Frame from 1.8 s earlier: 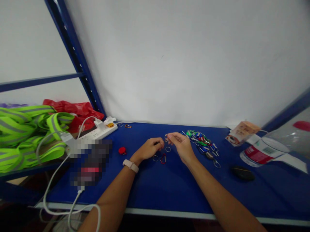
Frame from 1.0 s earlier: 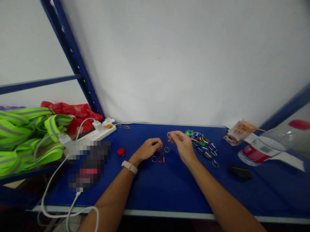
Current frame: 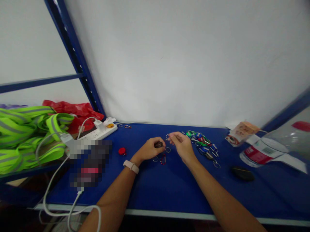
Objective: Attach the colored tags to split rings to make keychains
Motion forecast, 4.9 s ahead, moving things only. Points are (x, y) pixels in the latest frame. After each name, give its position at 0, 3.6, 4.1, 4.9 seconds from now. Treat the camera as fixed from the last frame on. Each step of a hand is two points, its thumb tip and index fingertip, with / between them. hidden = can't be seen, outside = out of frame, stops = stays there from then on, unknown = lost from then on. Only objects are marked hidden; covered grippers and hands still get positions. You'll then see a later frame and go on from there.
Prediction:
metal split ring: (168, 137) (164, 145) (164, 145) (160, 137)
left hand: (166, 149)/(165, 148) (166, 149)/(166, 147) (165, 149)/(167, 146) (162, 148)/(167, 135)

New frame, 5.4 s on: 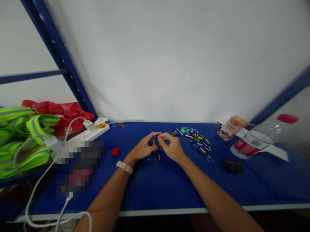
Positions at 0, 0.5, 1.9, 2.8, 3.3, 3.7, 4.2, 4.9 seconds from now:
left hand: (158, 148)/(162, 135) (159, 148)/(160, 148) (160, 140)/(159, 142) (159, 138)/(160, 143) (160, 136)/(159, 142) (159, 136)/(159, 143) (158, 136)/(159, 141) (159, 135)/(161, 137)

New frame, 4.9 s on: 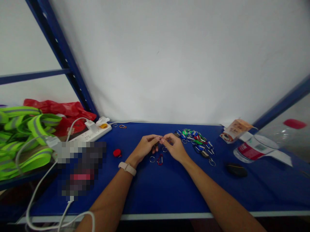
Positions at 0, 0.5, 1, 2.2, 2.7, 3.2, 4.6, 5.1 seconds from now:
black round tag: hidden hidden hidden (170, 137) (172, 139) (170, 141) (167, 143) (167, 144)
metal split ring: hidden (171, 132) (180, 132) hidden hidden hidden hidden hidden
right hand: (161, 139)/(163, 140) (173, 131)/(173, 133) (182, 127)/(183, 128) (172, 131)/(171, 134) (172, 133)/(171, 135) (169, 134)/(169, 136) (167, 136)/(167, 138) (166, 136)/(167, 138)

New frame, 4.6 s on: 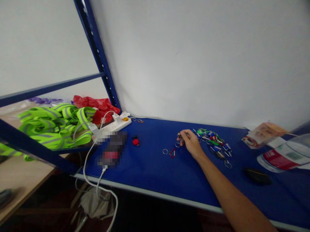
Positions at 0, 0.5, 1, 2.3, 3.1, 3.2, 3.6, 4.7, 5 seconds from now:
black round tag: (181, 138) (180, 139) (180, 138) hidden (178, 137) (178, 136) (170, 129) (168, 127) (172, 130)

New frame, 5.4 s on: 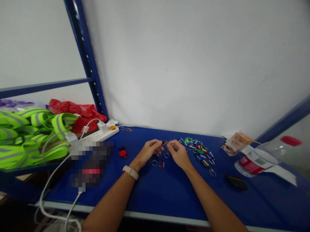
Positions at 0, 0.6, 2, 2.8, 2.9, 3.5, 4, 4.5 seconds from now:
black round tag: (164, 142) (163, 142) (160, 141) (153, 139) (150, 142) (148, 143) (154, 146) (158, 145)
left hand: (162, 142)/(164, 145) (162, 142)/(164, 146) (159, 140)/(160, 144) (152, 136)/(154, 135) (151, 135)/(153, 135) (150, 135)/(152, 136) (155, 137)/(159, 138) (150, 132)/(159, 132)
right hand: (167, 144)/(167, 146) (168, 144)/(168, 145) (169, 142)/(169, 145) (178, 137)/(177, 139) (179, 138)/(178, 139) (150, 192)/(136, 170) (154, 150)/(158, 147) (156, 148)/(158, 146)

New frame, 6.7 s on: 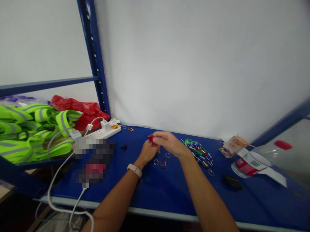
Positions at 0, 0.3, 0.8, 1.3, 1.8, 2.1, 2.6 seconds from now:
red round tag: (152, 138) (163, 145) (163, 144) (154, 138) (153, 143) (152, 145) hidden
red carabiner with ring: (163, 164) (163, 164) (163, 164) (163, 164) (164, 165) (164, 164) (167, 150)
left hand: (161, 144)/(159, 143) (161, 142)/(161, 139) (167, 148)/(167, 143) (158, 138)/(157, 137) (159, 143)/(159, 144) (155, 145)/(156, 145) (164, 148)/(164, 150)
right hand: (149, 138)/(147, 143) (164, 144)/(163, 149) (165, 142)/(163, 150) (165, 161)/(163, 161) (166, 163)/(166, 163) (167, 160)/(167, 162) (168, 148)/(167, 150)

